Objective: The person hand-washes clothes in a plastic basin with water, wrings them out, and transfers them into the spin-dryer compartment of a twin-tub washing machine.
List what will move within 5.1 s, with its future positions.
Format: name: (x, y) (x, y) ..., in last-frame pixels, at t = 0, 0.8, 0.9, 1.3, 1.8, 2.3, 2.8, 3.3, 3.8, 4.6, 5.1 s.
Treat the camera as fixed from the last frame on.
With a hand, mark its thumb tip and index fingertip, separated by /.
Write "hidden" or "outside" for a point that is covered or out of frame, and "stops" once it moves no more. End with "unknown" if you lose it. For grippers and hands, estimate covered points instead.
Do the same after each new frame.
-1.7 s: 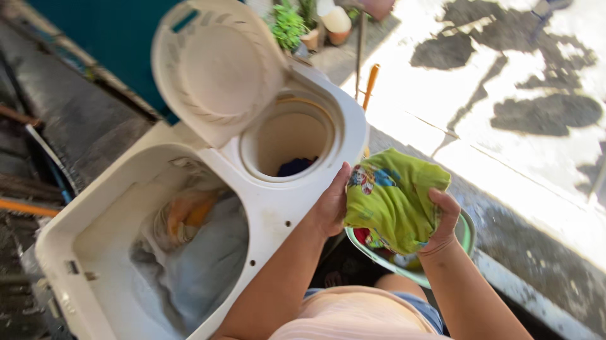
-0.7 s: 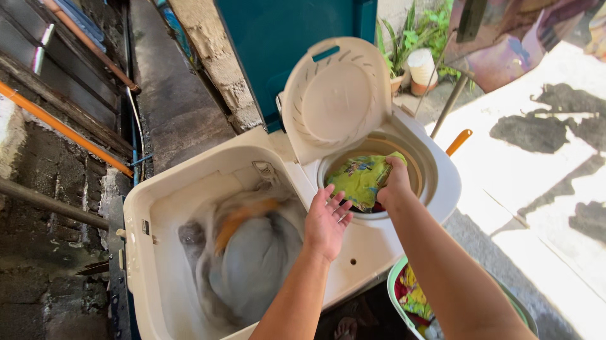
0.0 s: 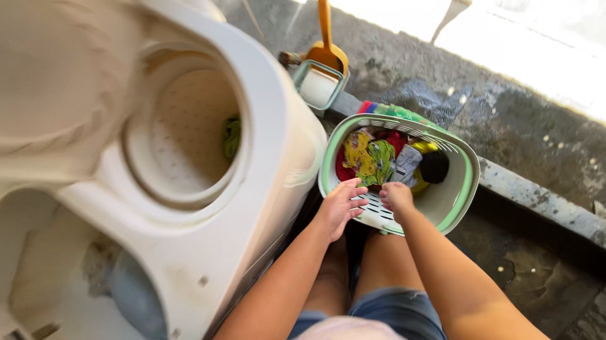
lime green animal-print garment: (381, 161) (368, 187) (370, 199) (418, 233) (384, 244) (386, 220) (381, 212) (385, 232) (389, 223) (361, 205) (378, 214)
left hand: (351, 184)/(361, 182) (356, 207)/(344, 186) (362, 220)/(347, 181) (357, 252)/(352, 210) (368, 317)/(385, 297) (350, 276)/(329, 248) (306, 256)/(320, 233) (338, 287)/(325, 259) (361, 281)/(371, 239) (374, 289)/(367, 205) (301, 308)/(296, 233)
right hand: (384, 187)/(383, 187) (381, 175)/(384, 175) (385, 188)/(390, 185) (496, 326)/(495, 313) (407, 281)/(393, 262) (456, 286)/(462, 277) (465, 274)/(451, 256) (464, 279)/(478, 264) (467, 269)/(473, 258) (421, 235)/(412, 224) (458, 263)/(379, 242)

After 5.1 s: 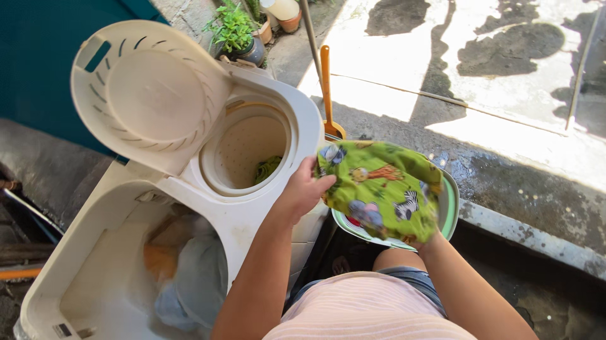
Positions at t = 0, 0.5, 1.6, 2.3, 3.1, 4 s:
lime green animal-print garment: (381, 191) (362, 140) (277, 170) stops
yellow printed garment: (366, 189) (366, 189) (366, 189) (366, 189) (371, 192) (374, 214)
left hand: (338, 181)/(332, 158) (318, 192)/(300, 142) (306, 171)/(308, 159) (372, 201)/(370, 200) (373, 199)/(370, 187) (365, 233)/(352, 215)
right hand: (423, 176)/(379, 179) (356, 141)/(330, 134) (290, 109)/(292, 107) (372, 207)/(370, 206) (379, 185)/(379, 179) (391, 211)/(382, 192)

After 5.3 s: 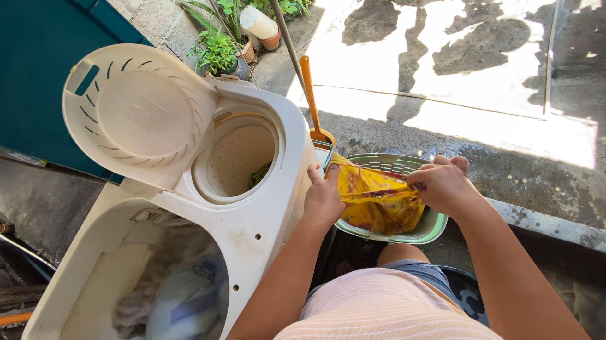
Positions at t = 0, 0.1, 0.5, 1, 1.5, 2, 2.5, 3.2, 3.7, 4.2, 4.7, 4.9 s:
yellow printed garment: (379, 198) (379, 194) (377, 193) (376, 194) (372, 198) (374, 199) (377, 190) (278, 85) (280, 149) (272, 168) stops
left hand: (345, 205)/(335, 168) (343, 202)/(337, 167) (348, 190)/(346, 183) (352, 214)/(370, 192) (359, 207)/(372, 182) (360, 214)/(385, 186) (362, 198)/(379, 150) (219, 168)/(230, 160) (227, 182)/(236, 176) (315, 170)/(326, 165) (365, 198)/(363, 198) (363, 196)/(361, 197)
right hand: (423, 193)/(412, 185) (424, 193)/(414, 175) (413, 180)/(412, 176) (402, 162)/(396, 159) (401, 171)/(397, 165) (394, 168)/(390, 157) (398, 177)/(364, 182) (276, 31)/(242, 34) (267, 115)/(251, 118) (315, 113)/(308, 112) (388, 205)/(387, 207) (379, 209)/(379, 210)

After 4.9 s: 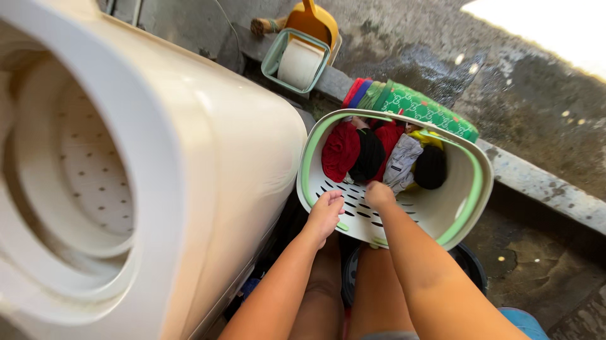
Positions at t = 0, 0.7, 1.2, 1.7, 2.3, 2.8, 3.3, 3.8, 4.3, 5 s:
black garment with green trim: (367, 155) (362, 176) outside outside outside outside outside outside outside outside
left hand: (342, 201)/(341, 194) (339, 213)/(338, 200) outside outside outside outside unknown
right hand: (368, 190)/(367, 188) (363, 196)/(364, 198) outside outside outside outside (445, 328)/(379, 288) unknown

